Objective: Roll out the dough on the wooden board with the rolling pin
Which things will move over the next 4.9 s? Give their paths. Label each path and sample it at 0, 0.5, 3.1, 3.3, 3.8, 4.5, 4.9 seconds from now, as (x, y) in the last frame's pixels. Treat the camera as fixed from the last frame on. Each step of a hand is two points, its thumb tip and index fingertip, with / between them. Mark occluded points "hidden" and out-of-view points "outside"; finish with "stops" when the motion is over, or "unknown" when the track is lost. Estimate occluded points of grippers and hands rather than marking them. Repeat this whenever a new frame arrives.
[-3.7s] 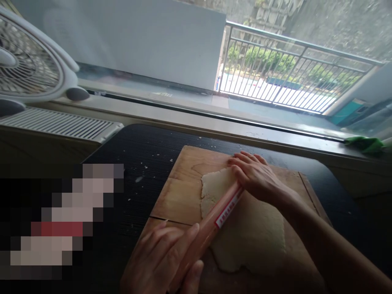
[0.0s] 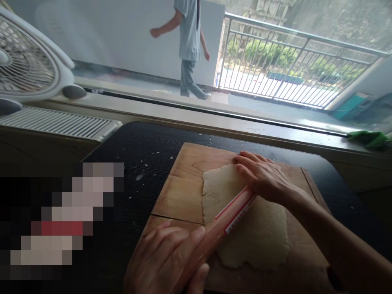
wooden rolling pin with red label: (228, 217) (219, 207) (226, 220) (219, 213) (238, 215) (248, 206) (246, 182)
right hand: (238, 164)/(232, 161) (213, 151)/(213, 145) (240, 164)/(233, 161) (227, 155)/(224, 150) (266, 189)/(253, 185) (273, 217)/(269, 188) (267, 180)/(258, 177)

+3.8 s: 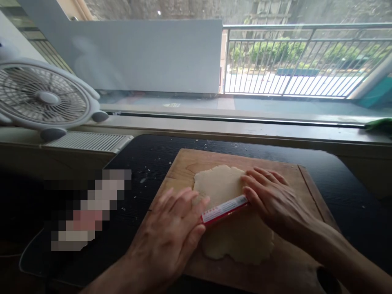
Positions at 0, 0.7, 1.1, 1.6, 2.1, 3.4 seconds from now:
wooden rolling pin with red label: (219, 212) (230, 204) (231, 182) (226, 177) (229, 184) (224, 193)
left hand: (197, 225)/(206, 201) (210, 212)/(218, 185) (221, 170)/(220, 162) (214, 161)/(214, 159) (215, 178)/(217, 165) (212, 175)/(216, 165)
right hand: (248, 187)/(239, 184) (256, 214)/(251, 186) (249, 179)/(245, 176) (246, 167)/(244, 165) (257, 183)/(251, 178) (252, 221)/(242, 197)

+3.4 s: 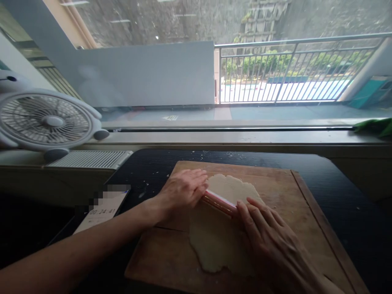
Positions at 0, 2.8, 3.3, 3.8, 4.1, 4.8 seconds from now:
wooden rolling pin with red label: (220, 203) (193, 229) (210, 224) (211, 224) (221, 201) (207, 207)
left hand: (208, 186)/(212, 176) (199, 205)/(204, 184) (226, 195)/(228, 178) (223, 189)/(221, 173) (226, 180)/(225, 170) (197, 198)/(198, 181)

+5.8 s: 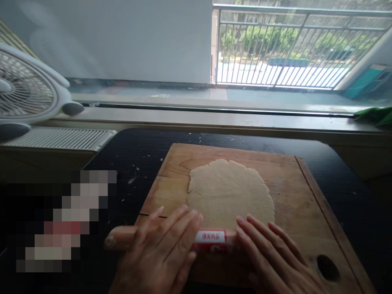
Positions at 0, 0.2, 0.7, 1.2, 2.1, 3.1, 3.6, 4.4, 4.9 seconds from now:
wooden rolling pin with red label: (201, 239) (211, 209) (209, 233) (212, 207) (227, 231) (229, 192) (233, 211) (235, 212) (235, 236)
left hand: (187, 249)/(202, 220) (205, 205)/(211, 182) (196, 244)/(214, 221) (185, 222)/(195, 197) (183, 221)/(178, 230) (195, 179)/(188, 183) (191, 194)/(184, 195) (190, 190)/(183, 190) (186, 225)/(181, 217)
right hand: (253, 253)/(237, 226) (243, 210)/(235, 190) (257, 244)/(245, 221) (271, 205)/(272, 215) (283, 216)/(288, 229) (277, 178)/(276, 187) (294, 201)/(285, 202) (295, 201)/(284, 201) (305, 228)/(290, 219)

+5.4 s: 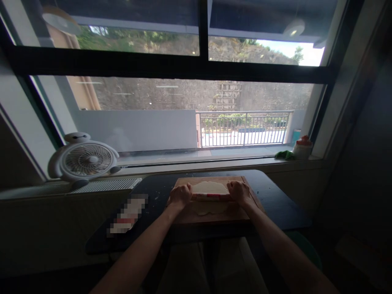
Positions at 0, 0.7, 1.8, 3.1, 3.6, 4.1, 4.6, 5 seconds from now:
left hand: (190, 186)/(187, 193) (189, 196)/(187, 201) (192, 191)/(190, 196) (196, 189)/(193, 191) (194, 194)/(192, 197) (202, 213)/(211, 201) (202, 213)/(209, 203) (203, 207)/(206, 205)
right hand: (230, 182)/(231, 190) (230, 191)/(232, 198) (230, 185)/(232, 191) (231, 183)/(231, 189) (230, 190)/(232, 198) (227, 192)/(228, 198) (214, 210)/(214, 202) (212, 212)/(210, 201)

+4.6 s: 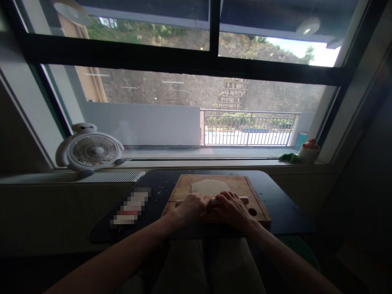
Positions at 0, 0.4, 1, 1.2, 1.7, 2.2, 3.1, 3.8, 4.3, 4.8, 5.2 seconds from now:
wooden rolling pin with red label: (213, 201) (211, 200) (211, 198) (212, 198) (211, 196) (211, 196) (211, 195) (211, 192) (210, 189) (211, 192) (213, 194)
left hand: (205, 211)/(211, 202) (206, 205)/(209, 204) (205, 206)/(213, 197) (208, 204)/(210, 198) (209, 195)/(208, 200) (209, 201)/(206, 196) (206, 202)/(209, 197) (207, 197)/(207, 192) (206, 191)/(208, 185) (207, 199)/(206, 192) (207, 197)/(207, 188)
right hand: (217, 209)/(217, 200) (215, 211)/(213, 200) (216, 202)/(212, 200) (214, 204)/(213, 200) (217, 203)/(211, 197) (216, 199)/(213, 195) (216, 197)/(211, 191) (217, 198)/(213, 188) (217, 190)/(214, 185) (218, 191)/(219, 195) (219, 184)/(219, 188)

